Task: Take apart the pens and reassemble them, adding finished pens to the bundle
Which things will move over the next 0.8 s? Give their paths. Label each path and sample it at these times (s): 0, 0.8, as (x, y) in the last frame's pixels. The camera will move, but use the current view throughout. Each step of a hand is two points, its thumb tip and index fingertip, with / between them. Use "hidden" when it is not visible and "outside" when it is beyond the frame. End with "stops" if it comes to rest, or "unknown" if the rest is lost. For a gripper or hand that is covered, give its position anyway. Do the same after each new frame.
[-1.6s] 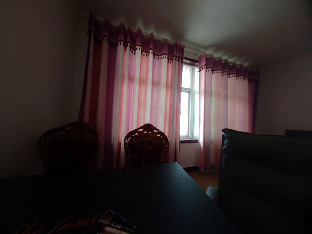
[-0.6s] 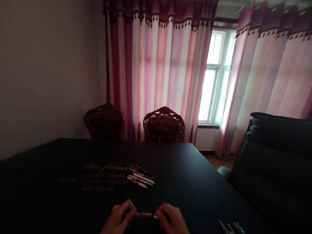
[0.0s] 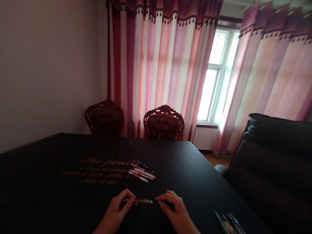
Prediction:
patterned pen barrel: (141, 201) (130, 204)
left hand: (135, 197)/(135, 203) (128, 206)/(128, 204)
right hand: (161, 202)/(157, 201) (157, 225)/(152, 216)

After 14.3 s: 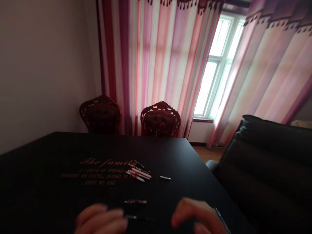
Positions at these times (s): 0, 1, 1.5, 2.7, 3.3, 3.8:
patterned pen barrel: (136, 202) (138, 195) (139, 195) stops
short silver-white pen cap: (165, 177) (154, 192) (152, 196) (150, 200) (150, 201) (150, 203)
left hand: (123, 207)/(124, 197) (135, 196)/(137, 194) (136, 198)/(137, 198) (141, 200)/(140, 203) (142, 200)/(140, 200) (143, 204)/(141, 204)
right hand: (182, 206)/(179, 201) (158, 195)/(158, 199) (159, 196)/(157, 197) (156, 199)/(153, 200) (154, 202)/(155, 204) (151, 203)/(154, 206)

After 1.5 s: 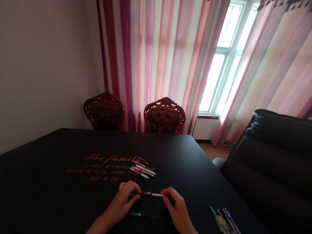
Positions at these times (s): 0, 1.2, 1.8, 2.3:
short silver-white pen cap: (157, 195) (154, 200) (154, 200) (154, 202)
left hand: (140, 196)/(140, 196) (145, 199)/(144, 202) (146, 199)/(144, 199) (147, 203)/(145, 202)
right hand: (164, 195)/(161, 196) (161, 198)/(158, 199) (159, 201)/(160, 204) (156, 203)/(158, 206)

